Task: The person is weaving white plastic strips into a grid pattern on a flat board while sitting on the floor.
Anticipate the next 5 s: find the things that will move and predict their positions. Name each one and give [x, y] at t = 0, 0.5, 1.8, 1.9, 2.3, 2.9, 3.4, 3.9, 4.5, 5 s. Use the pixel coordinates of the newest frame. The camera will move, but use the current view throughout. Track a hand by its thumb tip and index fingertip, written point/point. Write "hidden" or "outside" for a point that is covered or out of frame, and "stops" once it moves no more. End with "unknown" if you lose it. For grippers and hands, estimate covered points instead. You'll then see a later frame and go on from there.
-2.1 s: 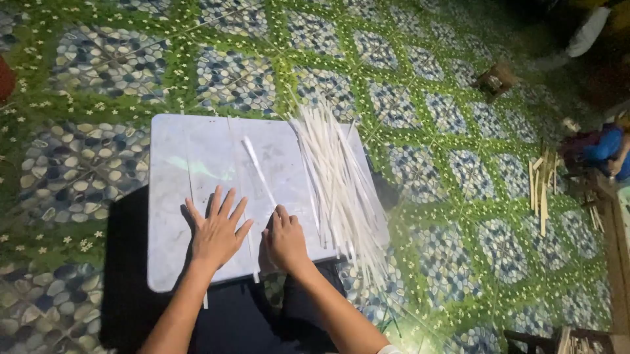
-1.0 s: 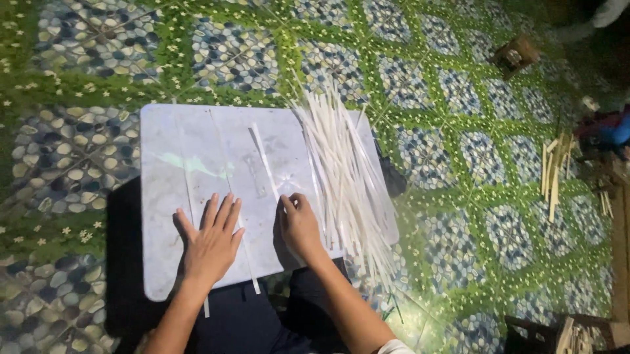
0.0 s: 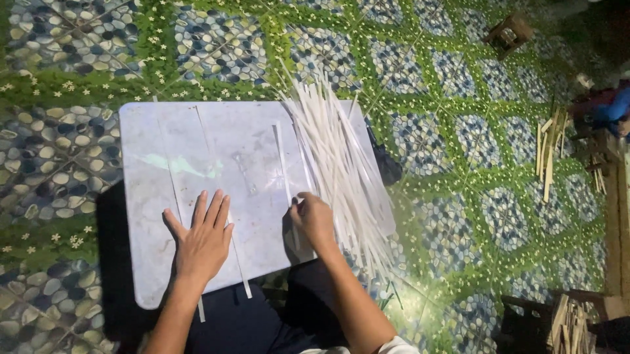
white plastic strip: hidden hidden [254, 191] [254, 192] [275, 183] hidden hidden hidden hidden hidden
left hand: [233, 224]/[228, 198] [232, 223]/[228, 198] [229, 226]/[218, 200] [229, 226]/[218, 200] [230, 225]/[220, 201] [231, 228]/[219, 199] [231, 227]/[220, 198] [229, 227]/[219, 197] [235, 234]/[223, 203] [236, 237]/[223, 205]
right hand: [295, 208]/[300, 197] [330, 161]/[333, 150] [260, 203]/[266, 192] [258, 208]/[262, 195] [283, 204]/[285, 196] [350, 156]/[355, 148] [326, 137]/[327, 139] [328, 123]/[332, 120] [301, 87]/[305, 85] [315, 14]/[316, 16]

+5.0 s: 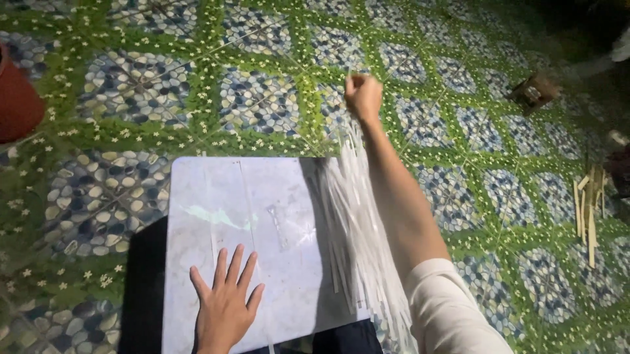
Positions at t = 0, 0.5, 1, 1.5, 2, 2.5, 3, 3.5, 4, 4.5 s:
white plastic strip: [353, 143] [324, 189] [291, 242] [291, 242] [289, 237] stops
white plastic strip: hidden hidden hidden hidden hidden hidden [409, 90] [371, 227] hidden hidden
left hand: [261, 288]/[252, 254] [261, 290]/[251, 259] [259, 288]/[255, 257] [257, 286]/[255, 256] [258, 283]/[255, 253] [258, 274]/[256, 244] [258, 275]/[257, 244] [257, 279]/[255, 249] [258, 278]/[257, 248] [258, 273]/[257, 243]

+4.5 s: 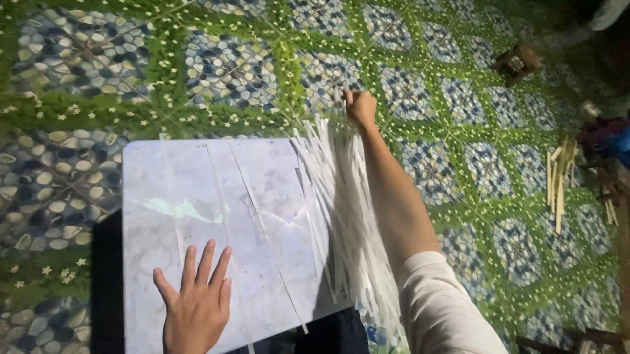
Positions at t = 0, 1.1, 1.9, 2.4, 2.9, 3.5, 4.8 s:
white plastic strip: [264, 234] [264, 234] [261, 231] [250, 240] [257, 236] [257, 238] [251, 236]
white plastic strip: [352, 177] [295, 247] [283, 246] [275, 254] [281, 248] stops
left hand: [230, 282]/[226, 249] [225, 282]/[226, 254] [228, 282]/[228, 254] [200, 286]/[181, 256] [202, 280]/[196, 252] [196, 280]/[192, 250] [190, 284]/[185, 252]
right hand: [346, 91]/[348, 103] [293, 149]/[297, 149] [270, 257]/[267, 232] [222, 302]/[229, 264] [251, 285]/[260, 249] [221, 317]/[229, 274] [233, 298]/[248, 260]

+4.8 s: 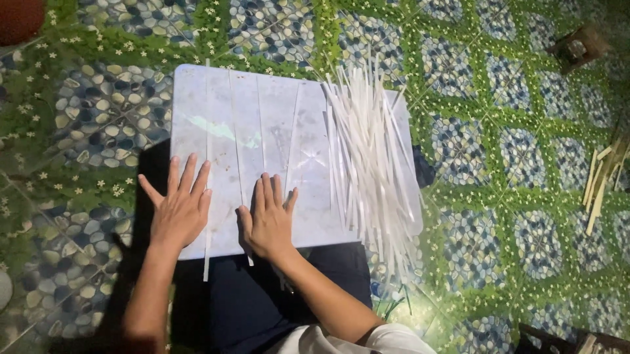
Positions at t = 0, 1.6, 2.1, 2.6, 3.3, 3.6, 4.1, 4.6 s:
white plastic strip: hidden hidden hidden hidden hidden hidden [393, 221] [433, 208]
right hand: [242, 207]/[260, 181] [302, 208]/[306, 180] [406, 156]/[407, 148] [423, 172]/[421, 165] [394, 307]/[390, 299] [388, 294]/[387, 291] [402, 305]/[398, 306] [452, 325]/[450, 320]

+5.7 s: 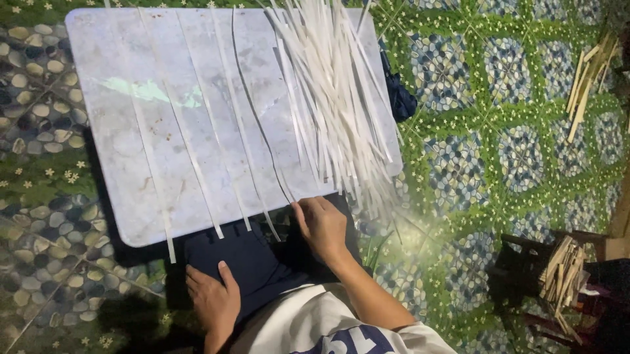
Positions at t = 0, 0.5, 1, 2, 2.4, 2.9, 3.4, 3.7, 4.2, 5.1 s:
white plastic strip: hidden hidden hidden hidden [450, 114] [144, 235] [266, 196] [350, 181] [358, 180] [322, 166]
left hand: [222, 264]/[188, 269] [223, 265]/[190, 270] [224, 267]/[192, 270] [225, 269]/[197, 268] [224, 311]/[206, 299] [221, 234]/[248, 222] [277, 234]/[276, 219] [237, 213]/[222, 194] [247, 198]/[231, 169] [250, 200]/[241, 171]
right hand: [296, 205]/[302, 206] [282, 212]/[291, 208] [290, 212]/[294, 213] [383, 191]/[386, 190] [488, 219]/[497, 210] [324, 273]/[317, 271] [313, 231]/[305, 225] [367, 187]/[366, 181] [360, 185]/[353, 175] [332, 168]/[326, 163]

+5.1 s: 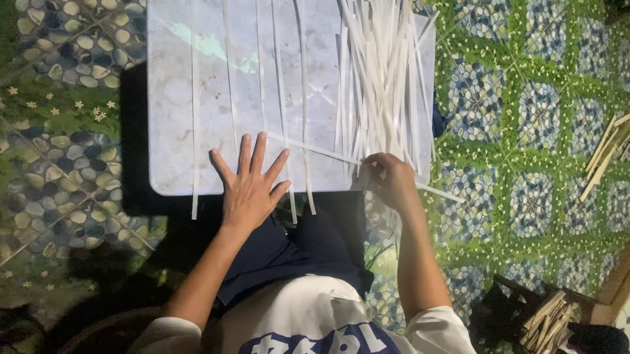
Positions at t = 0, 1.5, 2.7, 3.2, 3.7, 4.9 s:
white plastic strip: [232, 96] [232, 96] [232, 96] [232, 96] [216, 85] [209, 89]
white plastic strip: [362, 164] [331, 142] [323, 135] [322, 129] [312, 125] [309, 120]
left hand: [290, 179]/[288, 150] [289, 185]/[282, 151] [261, 176]/[232, 141] [261, 176]/[233, 140] [256, 173]/[212, 134] [235, 157]/[200, 123]
right hand: [372, 169]/[367, 162] [339, 147]/[331, 139] [253, 109]/[246, 107] [244, 100]/[238, 98] [249, 106]/[241, 102] [315, 122]/[310, 111]

